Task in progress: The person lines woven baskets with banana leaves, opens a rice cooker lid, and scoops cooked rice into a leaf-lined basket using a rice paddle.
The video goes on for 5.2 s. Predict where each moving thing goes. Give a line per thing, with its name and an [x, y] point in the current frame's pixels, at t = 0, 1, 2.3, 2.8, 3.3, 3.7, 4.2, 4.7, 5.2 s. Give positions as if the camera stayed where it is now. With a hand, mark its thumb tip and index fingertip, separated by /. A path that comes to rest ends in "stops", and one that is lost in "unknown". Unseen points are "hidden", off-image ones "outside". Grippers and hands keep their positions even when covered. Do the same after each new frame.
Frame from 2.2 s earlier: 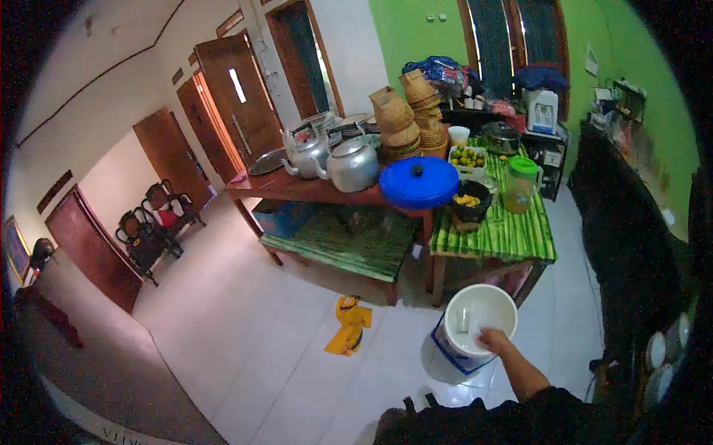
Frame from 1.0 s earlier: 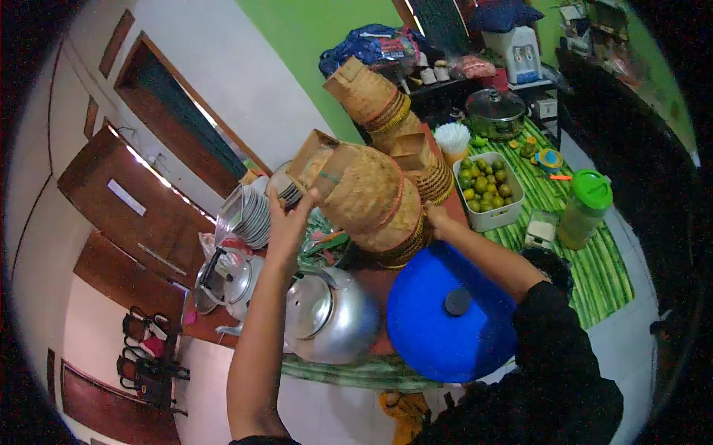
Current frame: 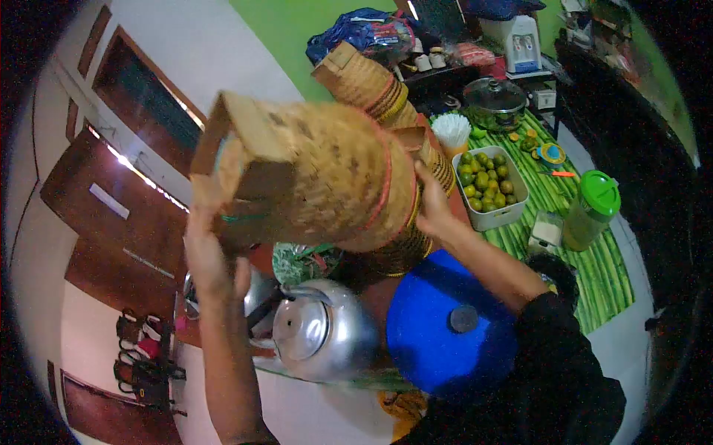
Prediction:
stack of woven baskets: [312, 176] outside hidden hidden hidden hidden hidden hidden hidden
dark-striped woven basket with yellow rim: [392, 254] [392, 254] [390, 229] [344, 236] outside hidden hidden hidden hidden
right hand: [418, 162]/[395, 162] outside [385, 226]/[378, 210] [370, 273]/[363, 256] outside unknown

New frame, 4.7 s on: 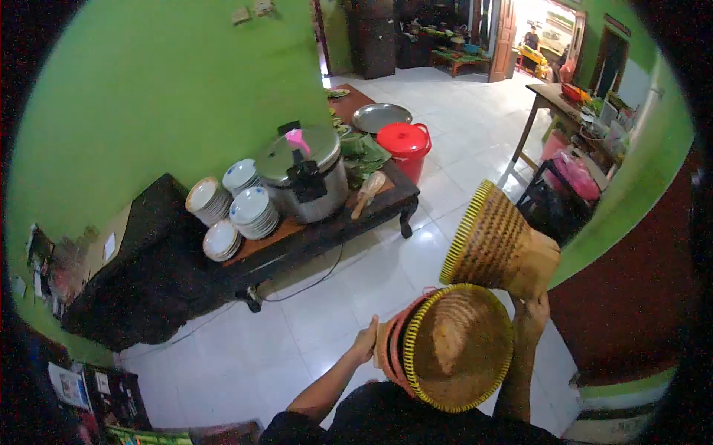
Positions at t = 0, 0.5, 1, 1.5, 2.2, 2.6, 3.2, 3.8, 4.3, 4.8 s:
stack of woven baskets: [448, 347] [457, 229] [428, 175] [415, 173] [405, 169] stops
dark-striped woven basket with yellow rim: [498, 245] [463, 134] [414, 115] [386, 113] [355, 115] [338, 157] [333, 175] [331, 176] [335, 173] [342, 116]
banana leaf piece: hidden hidden hidden hidden hidden [348, 133] [345, 152] [343, 148] [347, 131] [338, 69]
left hand: [376, 317]/[388, 328] [397, 233]/[408, 240] [390, 181]/[397, 189] [377, 190]/[384, 196] [340, 141]/[342, 145] [340, 158]/[336, 165] [337, 178]/[335, 185] [339, 179]/[340, 182] [350, 176]/[344, 189] [358, 132]/[349, 135]
right hand: [528, 289]/[529, 279] [495, 174]/[499, 166] [447, 133]/[448, 132] [415, 125]/[415, 127] [381, 109]/[375, 112] [353, 134]/[352, 136] [353, 149]/[357, 150] [354, 147]/[356, 148] [359, 124]/[360, 123] [355, 50]/[348, 45]

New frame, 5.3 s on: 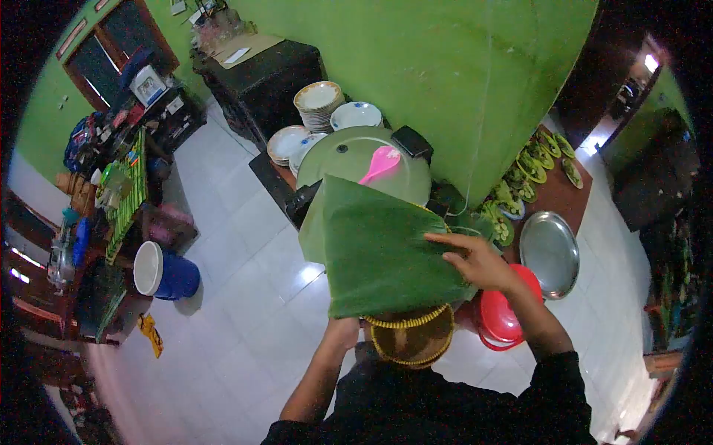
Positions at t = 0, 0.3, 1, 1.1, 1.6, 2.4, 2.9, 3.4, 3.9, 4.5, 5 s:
dark-striped woven basket with yellow rim: [390, 316] [350, 301] [357, 301] [360, 289] [390, 299] [378, 314] [376, 318] [378, 324] [373, 310] [375, 315] [377, 318]
banana leaf piece: [384, 247] [400, 264] [418, 289] [423, 283] [446, 287] [436, 308] [422, 299] [428, 323] [423, 313] [426, 327] [432, 330]
left hand: [363, 295]/[367, 288] [370, 299]/[374, 288] [383, 305]/[385, 292] [382, 306]/[385, 294] [394, 329]/[398, 311] [387, 344]/[384, 326] [384, 351]/[384, 328] [383, 350]/[391, 342] [383, 345]/[381, 324] [379, 351]/[376, 323] [382, 361]/[377, 328]
right hand: [448, 257]/[431, 235] [461, 250]/[455, 231] [468, 289]/[462, 245] [475, 291]/[467, 253] [432, 310]/[427, 293] [434, 237]/[435, 244] [430, 251]/[419, 221] [426, 262]/[393, 241] [425, 279]/[411, 254] [437, 278]/[425, 259] [451, 278]/[447, 259]

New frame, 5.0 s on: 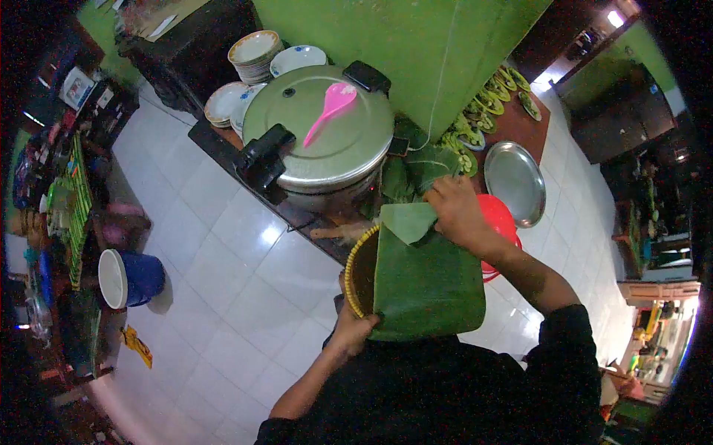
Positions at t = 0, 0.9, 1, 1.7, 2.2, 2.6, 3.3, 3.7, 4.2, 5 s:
dark-striped woven basket with yellow rim: [363, 273] [330, 284] [329, 283] [354, 252] [365, 258] [347, 258] [242, 266] [236, 253] [226, 240] [217, 242]
banana leaf piece: [428, 276] [386, 250] [380, 245] [411, 243] [417, 234] [387, 233] [229, 279] [223, 265] [231, 243] [228, 229]
banana leaf piece: hidden hidden hidden hidden hidden [452, 160] [414, 174] [412, 170] [434, 157] [487, 172]
left hand: [380, 319]/[365, 284] [358, 308]/[353, 294] [357, 302]/[354, 290] [374, 288]/[373, 276] [383, 291]/[372, 277] [348, 303]/[347, 291] [246, 318]/[247, 311] [242, 301]/[243, 294] [228, 289]/[235, 281] [215, 291]/[224, 277]
right hand: [438, 216]/[432, 196] [416, 202]/[417, 174] [421, 225]/[421, 191] [464, 246]/[476, 208] [415, 284]/[408, 269] [441, 232]/[429, 218] [428, 180]/[430, 184] [428, 172]/[433, 181] [447, 164]/[453, 163] [515, 142]/[515, 138]

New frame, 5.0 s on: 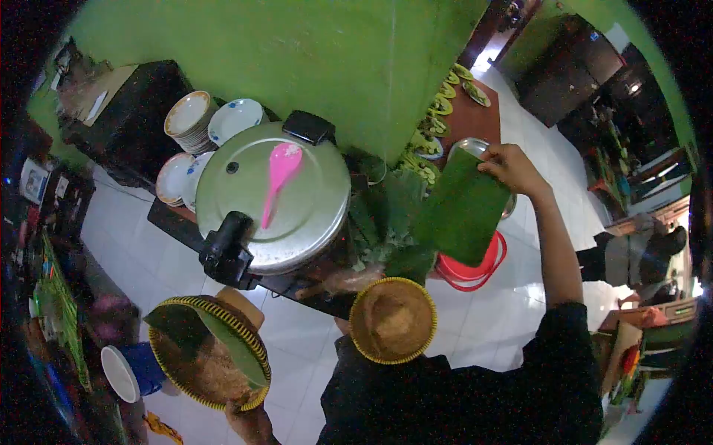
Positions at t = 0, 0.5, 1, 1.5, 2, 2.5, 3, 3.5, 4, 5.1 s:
dark-striped woven basket with yellow rim: [212, 349] [244, 332] hidden hidden hidden [361, 375] [298, 367] [339, 386] [199, 360] [187, 179]
banana leaf piece: [217, 334] [303, 303] [344, 305] [381, 305] [334, 250] [341, 264] [351, 264] [322, 285] [161, 328] [200, 146]
banana leaf piece: [460, 209] [394, 279] [258, 444] [261, 372] [239, 348] [299, 312] [293, 312] [261, 348] [148, 372] [171, 154]
left hand: [229, 397]/[231, 379] [246, 374]/[241, 352] [261, 373]/[247, 348] [273, 371]/[260, 349] [282, 367]/[269, 348] [303, 375]/[292, 354] [311, 372]/[293, 346] [282, 391]/[286, 373] [179, 399]/[180, 380] [176, 181]/[185, 182]
right hand: [483, 169]/[483, 163] [514, 217]/[365, 154] [195, 375]/[167, 375] [193, 312]/[189, 316] [297, 350]/[286, 345] [312, 325]/[313, 317] [332, 343]/[329, 338] [353, 394]/[345, 399] [414, 274]/[409, 273] [445, 309]/[439, 303]

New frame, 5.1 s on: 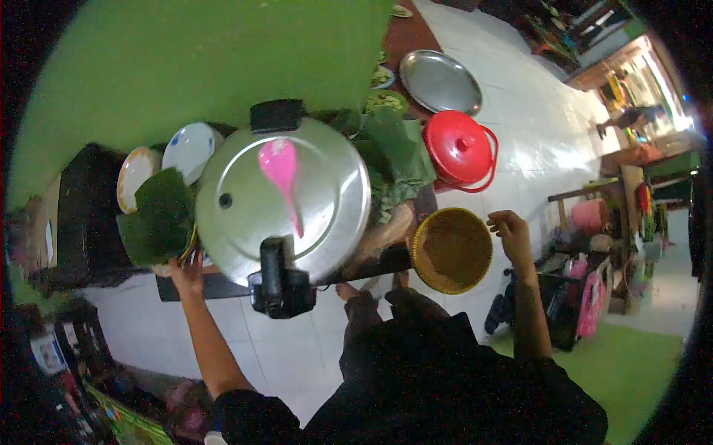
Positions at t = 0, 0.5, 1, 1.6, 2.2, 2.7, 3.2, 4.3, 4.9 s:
rectangular banana leaf piece: hidden [417, 143] [417, 143] [414, 140] [433, 77] [477, 162] [527, 218] [470, 240] [447, 222]
left hand: [172, 253]/[180, 247] [232, 358]/[229, 347] [355, 370]/[349, 367] [359, 359]/[357, 356] [370, 304]/[368, 296] [486, 244]/[467, 207] [482, 249]/[503, 210] [430, 212]/[424, 194] [416, 243]/[407, 237]
right hand: [500, 221]/[492, 218] [437, 152]/[434, 150] [395, 164]/[398, 146] [414, 143]/[403, 137] [482, 66]/[475, 68] [536, 140]/[528, 133] [599, 187]/[601, 161] [493, 199]/[494, 184] [459, 252]/[456, 248]

